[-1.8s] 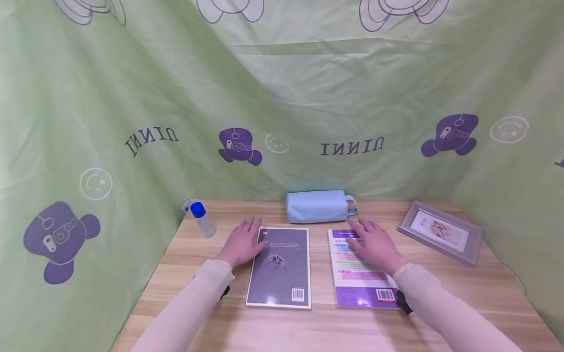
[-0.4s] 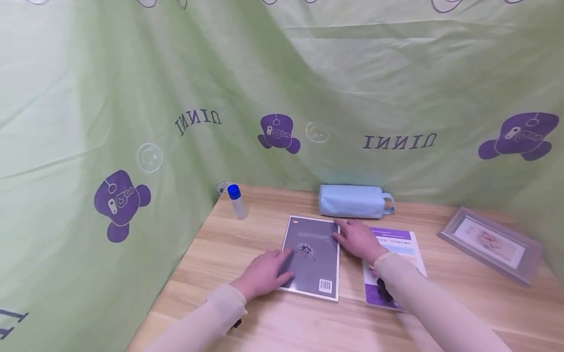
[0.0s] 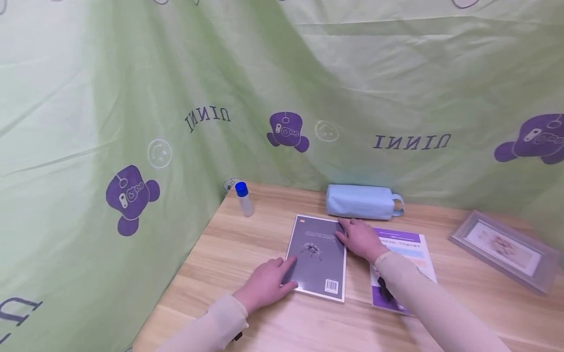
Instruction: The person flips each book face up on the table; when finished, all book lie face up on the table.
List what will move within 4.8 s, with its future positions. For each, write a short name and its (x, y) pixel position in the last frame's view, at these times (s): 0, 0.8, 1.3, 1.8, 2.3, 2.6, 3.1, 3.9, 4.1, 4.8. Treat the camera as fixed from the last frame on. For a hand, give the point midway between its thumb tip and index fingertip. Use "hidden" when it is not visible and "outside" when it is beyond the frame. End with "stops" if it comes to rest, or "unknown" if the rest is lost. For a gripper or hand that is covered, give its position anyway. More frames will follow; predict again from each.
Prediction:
left hand: (296, 272) (293, 279) (293, 284) (300, 289) (302, 288) (302, 288) (302, 287) (300, 287) (300, 287) (295, 281)
right hand: (339, 226) (338, 229) (337, 231) (333, 232) (333, 235) (335, 236) (341, 237) stops

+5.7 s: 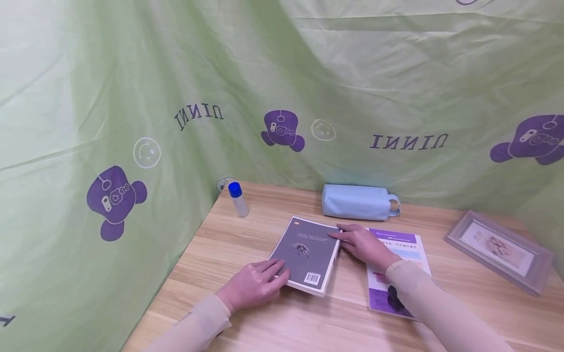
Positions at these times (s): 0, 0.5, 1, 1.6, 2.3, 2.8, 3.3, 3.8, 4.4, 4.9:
BK book with gray back cover: (304, 252) (301, 248) (300, 244) (300, 239) (303, 234) (302, 232) stops
left hand: (285, 280) (276, 269) (269, 258) (265, 248) (265, 241) (264, 236) (263, 234) (261, 229) (260, 226) (265, 228)
right hand: (334, 240) (333, 237) (333, 232) (336, 230) (339, 226) (342, 223) (342, 222) (342, 219) stops

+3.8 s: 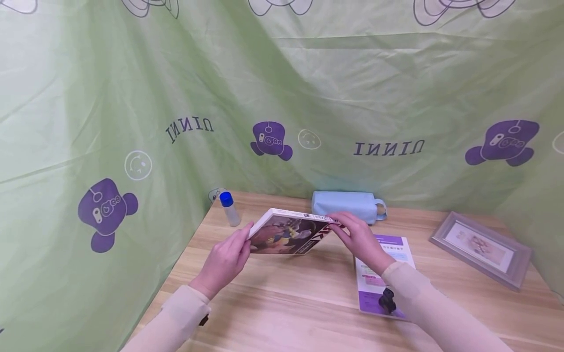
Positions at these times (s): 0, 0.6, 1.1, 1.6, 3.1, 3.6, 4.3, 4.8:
BK book with gray back cover: (287, 233) (287, 232) (289, 233) (290, 235) (290, 241) (289, 244) (289, 248) (288, 249)
right hand: (329, 223) (329, 220) (330, 221) (333, 225) (328, 229) (324, 232) (318, 237) (316, 238)

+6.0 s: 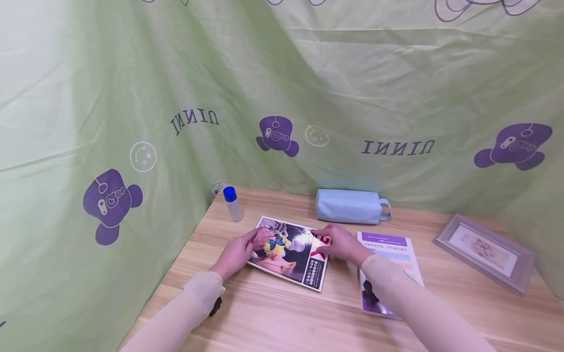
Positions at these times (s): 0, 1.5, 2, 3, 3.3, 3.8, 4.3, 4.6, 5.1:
left hand: (254, 236) (260, 242) (259, 243) (263, 229) (269, 226) (269, 228) (268, 229) (266, 231) (263, 234)
right hand: (316, 242) (316, 246) (315, 246) (307, 263) (305, 273) (305, 276) (306, 275) stops

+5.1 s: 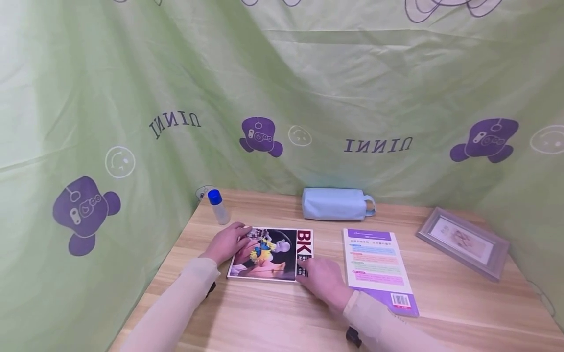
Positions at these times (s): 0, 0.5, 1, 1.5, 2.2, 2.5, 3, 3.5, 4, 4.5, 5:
left hand: (250, 236) (248, 237) (246, 241) (244, 243) (242, 247) (242, 249) (240, 252) (240, 256) (240, 257) (242, 260) (242, 264)
right hand: (297, 273) (298, 271) (299, 268) (301, 265) (304, 261) (306, 258) (307, 255) (309, 251) (309, 248) (308, 243) (304, 240)

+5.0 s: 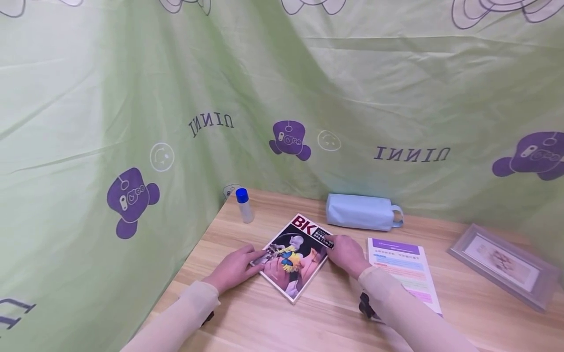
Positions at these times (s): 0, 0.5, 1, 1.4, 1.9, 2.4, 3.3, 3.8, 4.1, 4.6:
left hand: (265, 262) (266, 266) (267, 271) (267, 273) (269, 278) (270, 281) (269, 277) (305, 275) (341, 282) (386, 303)
right hand: (327, 244) (326, 240) (324, 238) (324, 238) (322, 235) (320, 234) (321, 235) (372, 249) (404, 256) (421, 256)

